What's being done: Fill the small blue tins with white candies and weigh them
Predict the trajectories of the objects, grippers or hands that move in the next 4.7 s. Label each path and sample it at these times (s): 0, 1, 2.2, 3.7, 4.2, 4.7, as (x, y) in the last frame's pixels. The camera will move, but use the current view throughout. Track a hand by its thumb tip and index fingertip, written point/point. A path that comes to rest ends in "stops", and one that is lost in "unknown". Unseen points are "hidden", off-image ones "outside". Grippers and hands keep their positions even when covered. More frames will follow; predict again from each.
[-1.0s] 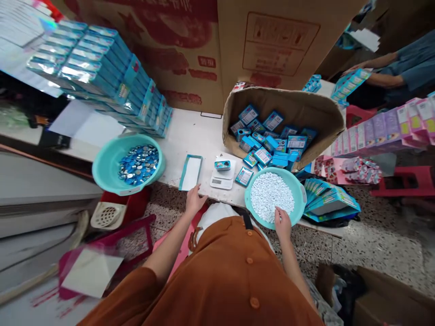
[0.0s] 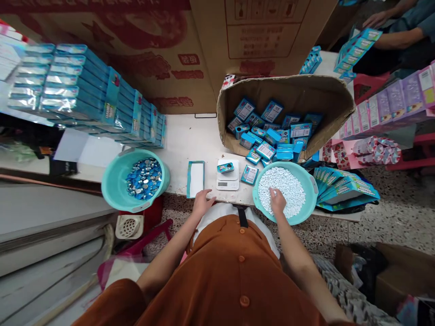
handful of white candies: hidden (251, 170) (234, 161) stops
left hand: (214, 197)/(211, 191) (207, 180)/(205, 173) stops
right hand: (271, 189)/(272, 192) (258, 160)/(254, 167) (241, 150)/(236, 159) stops

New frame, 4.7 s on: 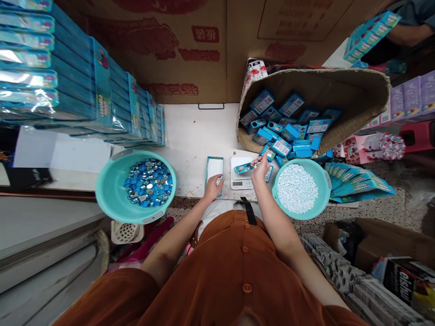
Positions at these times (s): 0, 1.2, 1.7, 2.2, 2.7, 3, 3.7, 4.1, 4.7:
small blue candy tin: (243, 168) (243, 168) (244, 169) (244, 168) (244, 169) (245, 168) (248, 169) (249, 169) (219, 166)
left hand: (223, 180)/(223, 175) (232, 174)/(233, 167) (240, 176)/(241, 168) (237, 175)/(237, 166) (239, 175)/(240, 167) (242, 170)/(240, 166) (276, 179)/(278, 174) (251, 173)/(248, 158) (216, 170)/(219, 163)
right hand: (268, 153)/(260, 160) (261, 156)/(253, 159) (263, 157)/(251, 161) (271, 161)/(259, 164) (293, 185)/(281, 186) (296, 192)/(283, 193) (305, 202)/(291, 202) (306, 205)/(293, 204) (301, 201)/(288, 202)

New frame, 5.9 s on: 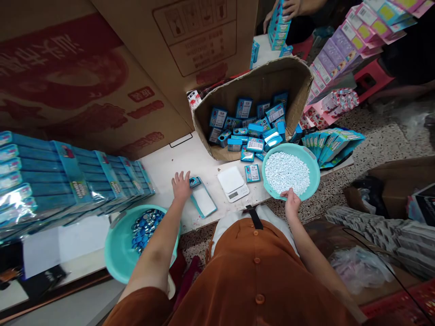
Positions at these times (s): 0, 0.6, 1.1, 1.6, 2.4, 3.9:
small blue candy tin: (252, 173) (252, 173) (252, 173) (251, 172) (255, 179) (284, 177)
white digital scale: (233, 184) (231, 181) (216, 185) stops
left hand: (194, 186)/(191, 173) (249, 193)/(249, 185) (233, 197)/(234, 188) (253, 173)/(244, 173) (263, 182)/(253, 179) (290, 180)/(287, 173)
right hand: (292, 189)/(282, 195) (303, 197)/(293, 202) (303, 196)/(293, 200) (303, 182)/(297, 186) (294, 162)/(290, 162) (289, 165)/(288, 171)

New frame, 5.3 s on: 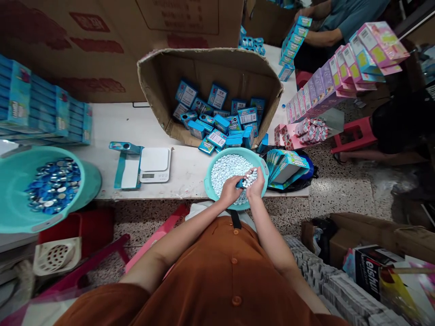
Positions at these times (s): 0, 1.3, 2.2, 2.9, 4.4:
small blue candy tin: (241, 183) (242, 180) (244, 181) (226, 182) (236, 186)
left hand: (240, 188)/(246, 178) (243, 186)/(247, 175) (242, 187)/(249, 176) (227, 187)/(225, 178) (235, 191)/(240, 180)
right hand: (259, 168)/(254, 172) (258, 166)/(251, 170) (264, 166)/(255, 175) (247, 166)/(245, 166) (257, 167)/(251, 172)

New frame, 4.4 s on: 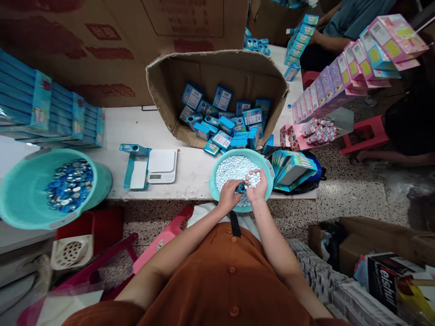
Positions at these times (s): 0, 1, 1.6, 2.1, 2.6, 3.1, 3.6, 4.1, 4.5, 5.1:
small blue candy tin: (241, 187) (243, 185) (245, 183) (246, 182) (247, 180) (244, 180) (220, 178) (193, 159) stops
left hand: (240, 192)/(245, 182) (244, 189)/(247, 179) (246, 187)/(249, 177) (248, 187)/(250, 175) (250, 184)/(251, 175) (249, 185)/(251, 175) (223, 183)/(217, 174) (194, 162)/(191, 155) (194, 145)/(192, 133) (194, 133)/(196, 126)
right hand: (263, 168)/(256, 173) (262, 168)/(252, 174) (264, 168)/(253, 172) (266, 169)/(253, 173) (269, 168)/(257, 172) (263, 168)/(252, 175) (279, 169)/(268, 173) (246, 182)/(244, 187) (249, 174)/(251, 174) (236, 172)/(240, 171)

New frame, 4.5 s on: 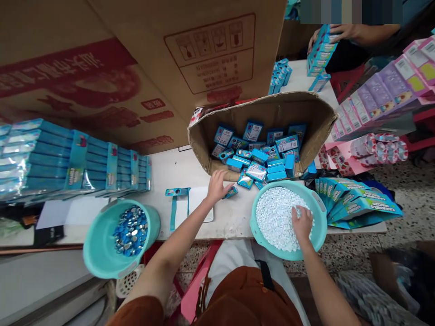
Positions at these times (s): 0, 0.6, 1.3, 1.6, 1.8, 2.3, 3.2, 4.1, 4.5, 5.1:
small blue candy tin: (235, 164) (235, 167) (259, 226) (263, 224) (268, 230) (274, 227) (293, 226) (298, 225) stops
handful of white candies: hidden hidden hidden hidden hidden (297, 220) (314, 226) (318, 227) (319, 227) (320, 232)
left hand: (232, 184)/(229, 172) (232, 174)/(233, 166) (260, 232)/(257, 223) (271, 235)/(261, 221) (274, 240)/(268, 226) (276, 237)/(273, 224) (297, 235)/(300, 221) (300, 233)/(307, 221) (301, 233)/(306, 220) (306, 234)/(306, 219)
right hand: (293, 209)/(295, 207) (277, 206)/(281, 202) (276, 213)/(275, 210) (274, 213)/(271, 216) (272, 214)/(269, 214) (299, 206)/(298, 211) (322, 211)/(318, 221) (325, 213)/(320, 220) (328, 211)/(321, 220) (328, 217)/(319, 224)

